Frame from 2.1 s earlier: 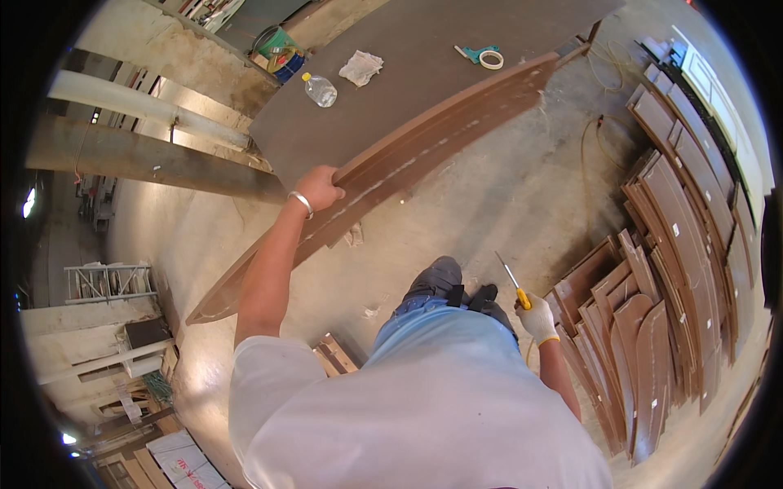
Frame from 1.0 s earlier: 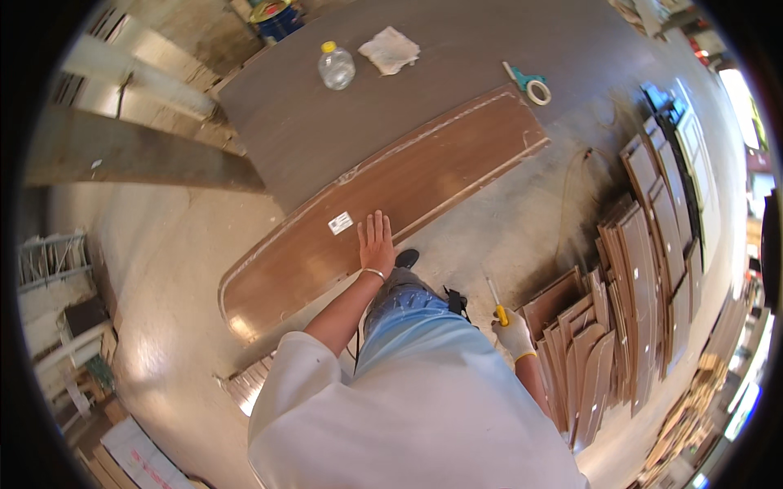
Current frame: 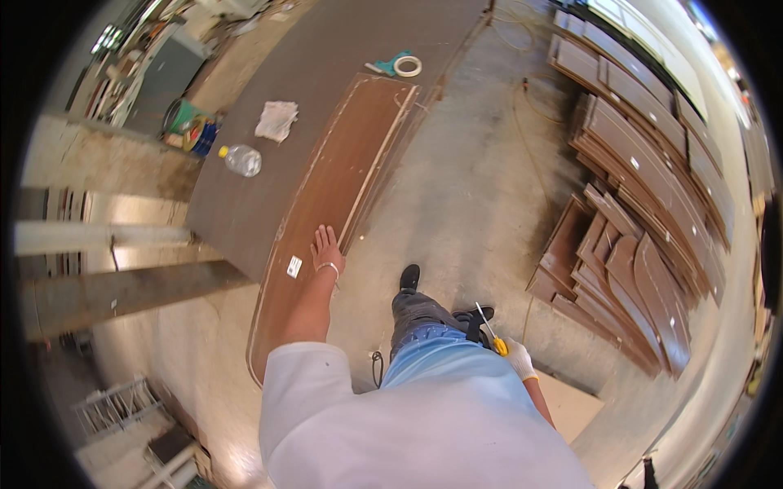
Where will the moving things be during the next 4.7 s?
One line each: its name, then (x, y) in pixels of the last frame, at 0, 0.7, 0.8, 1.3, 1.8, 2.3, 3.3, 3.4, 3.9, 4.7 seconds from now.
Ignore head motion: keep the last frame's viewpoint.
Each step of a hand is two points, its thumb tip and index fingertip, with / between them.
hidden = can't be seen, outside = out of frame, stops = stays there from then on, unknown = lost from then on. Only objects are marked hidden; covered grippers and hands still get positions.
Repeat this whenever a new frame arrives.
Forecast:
yellow air blow gun with hose: (499, 346) (541, 319) (540, 316) (527, 308) (520, 308) (516, 323) (512, 328) (514, 329) (568, 351) (591, 365)
brown rounded panel with pale border: (318, 214) (311, 232) (311, 232) (318, 218) (336, 179) (355, 141) stops
left hand: (342, 256)/(328, 224) (312, 296)/(304, 275) (312, 296)/(304, 276) (319, 294)/(310, 272) (337, 258)/(333, 230) (355, 215)/(352, 189) (342, 238)/(339, 209) (342, 237)/(340, 208) (478, 250)/(476, 244) (606, 254)/(608, 256)
right hand: (494, 351)/(500, 344) (536, 330)/(536, 321) (532, 327)/(532, 318) (523, 319)/(527, 311) (516, 319)/(521, 312) (512, 334)/(518, 327) (512, 335)/(514, 329) (514, 337)/(516, 330) (564, 353)/(570, 346) (591, 366)/(586, 366)

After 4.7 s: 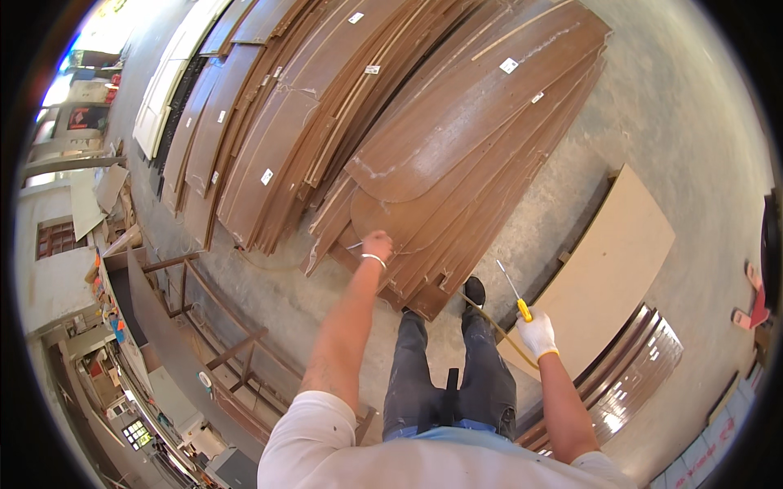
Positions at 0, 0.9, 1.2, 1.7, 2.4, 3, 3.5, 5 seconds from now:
yellow air blow gun with hose: (524, 311) (472, 321) (472, 307) (473, 280) (496, 317) (492, 322) (527, 199) (272, 437)
brown rounded panel with dashed white streak: (483, 98) (464, 121) (439, 180) (412, 202) (430, 199) (413, 197) (381, 291) outside
left hand: (384, 231)/(387, 230) (350, 198)/(349, 203) (326, 283)/(330, 285) (356, 283)/(349, 267) (397, 280)/(413, 276) (382, 278)/(386, 273) (373, 351)/(370, 341) outside
right hand: (521, 320)/(522, 317) (467, 323)/(474, 327) (467, 313)/(475, 317) (465, 285)/(476, 291) (484, 321)/(485, 326) (497, 328)/(500, 326) (508, 205)/(505, 212) (281, 443)/(281, 438)

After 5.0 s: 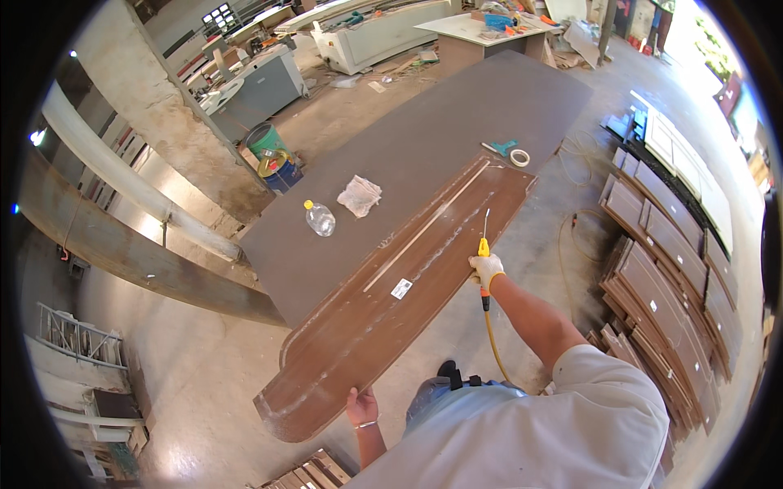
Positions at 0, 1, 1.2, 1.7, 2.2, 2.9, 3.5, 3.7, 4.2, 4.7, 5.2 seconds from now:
yellow air blow gun with hose: (483, 248) (507, 319) (526, 368) (522, 438) (525, 471) (563, 446) (584, 467) (563, 432) (596, 480) (608, 464) (602, 451)
brown rounded panel with dashed white streak: (404, 291) (408, 262) (416, 262) (452, 275) stops
left hand: (352, 389)/(349, 379) (362, 353)/(374, 352) (353, 351)/(368, 350) (394, 346)/(399, 351) (555, 429)/(551, 430) (587, 379)/(585, 383) (597, 387)/(592, 384) (578, 378)/(573, 371) (552, 339)/(550, 333) (542, 336)/(524, 339) (522, 352)/(499, 360)
right hand: (471, 257)/(477, 259) (504, 329)/(502, 325) (524, 378)/(523, 375) (519, 444)/(522, 438) (522, 473)/(523, 470) (565, 443)/(554, 448) (584, 464)/(576, 468) (562, 439)/(553, 442) (591, 480)/(584, 480) (603, 467)/(597, 467) (604, 443)/(598, 444)

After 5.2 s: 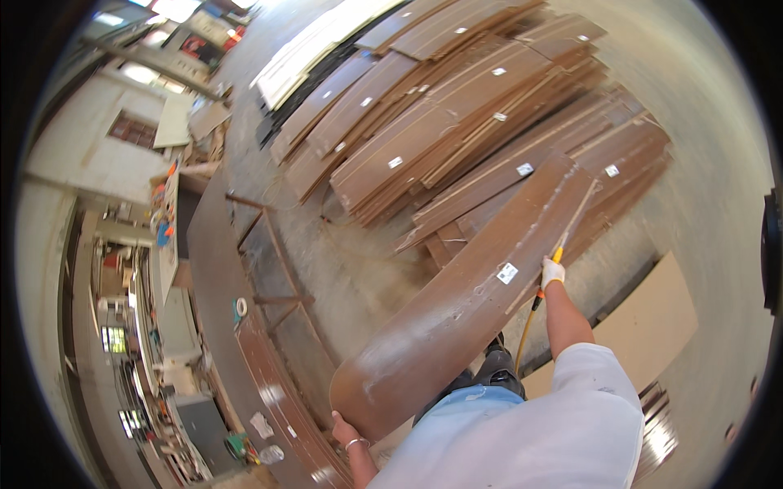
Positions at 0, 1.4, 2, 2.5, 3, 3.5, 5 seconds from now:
yellow air blow gun with hose: (557, 256) (305, 379) (289, 389) (321, 355) (498, 356) (495, 386) (544, 321)
brown rounded panel with wavy white streak: (483, 279) (297, 458) (283, 448) (291, 431) (265, 359) stops
brown rounded panel with peeling edge film: (615, 156) (615, 156) (615, 156) (615, 156) (615, 156) (615, 156) (545, 227)
left hand: (331, 411)/(346, 416) outside outside (355, 479)/(346, 479) (376, 386)/(377, 380) (414, 332)/(416, 330) (415, 301)/(425, 305)
right hand: (545, 254)/(544, 260) (310, 389)/(310, 385) (298, 401)/(297, 396) (329, 371)/(329, 360) (491, 368)/(491, 365) (490, 390)/(495, 390) (537, 326)/(536, 338)

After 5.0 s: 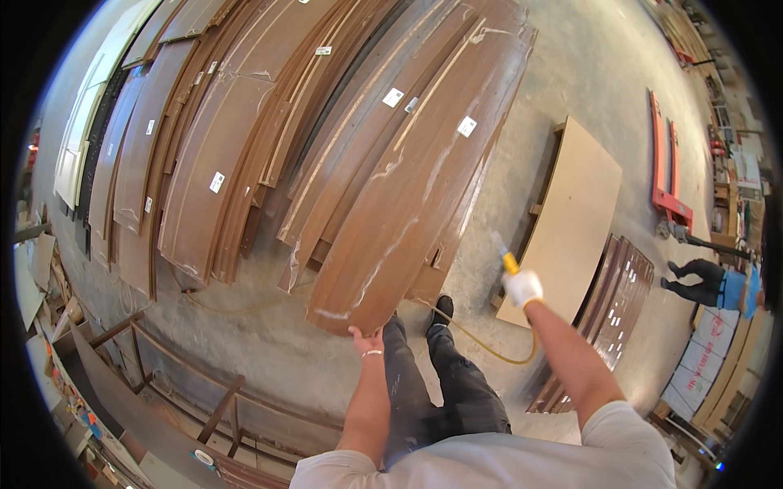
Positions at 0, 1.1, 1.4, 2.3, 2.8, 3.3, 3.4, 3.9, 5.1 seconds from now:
yellow air blow gun with hose: (510, 263) (487, 197) (487, 207) (387, 373) outside (329, 486) (321, 479) (248, 463) outside
brown rounded panel with peeling edge film: (438, 153) (444, 225) (442, 243) (360, 426) outside outside outside outside outside
left hand: (346, 325)/(357, 317) (351, 440)/(360, 420) (318, 452)/(325, 433) outside outside/(512, 485) outside/(515, 482) outside/(512, 484) outside/(513, 484) (497, 488)/(502, 480)
right hand: (507, 273)/(512, 284) (473, 202)/(473, 210) (469, 214)/(471, 215) (360, 380)/(363, 380) outside/(343, 488) (344, 486)/(341, 484) (336, 478)/(335, 477) (257, 465)/(256, 456) outside

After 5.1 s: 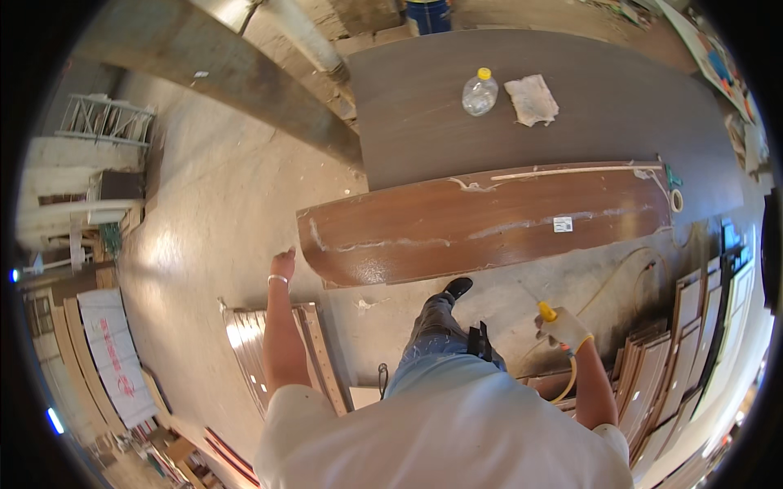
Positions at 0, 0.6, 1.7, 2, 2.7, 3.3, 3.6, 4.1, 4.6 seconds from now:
yellow air blow gun with hose: (546, 312) (497, 292) (486, 367) (492, 387) (468, 425) (515, 433) (532, 421) (513, 473) (534, 473)
brown rounded panel with peeling edge film: (508, 222) (511, 223) (515, 200) (626, 171) stops
left hand: (294, 246)/(296, 258) (315, 239)/(310, 251) (315, 228)/(309, 233) (480, 268)/(486, 258) (520, 394)/(517, 391) (584, 381)/(597, 385) (567, 389)/(574, 387) (573, 364)/(569, 363) (577, 366)/(578, 360)
right hand: (542, 321)/(539, 323) (493, 306)/(493, 310) (490, 378)/(489, 376) (487, 402)/(486, 399) (465, 426)/(459, 423) (521, 432)/(512, 430) (534, 423)/(525, 422) (516, 468)/(510, 465) (530, 469)/(525, 467)

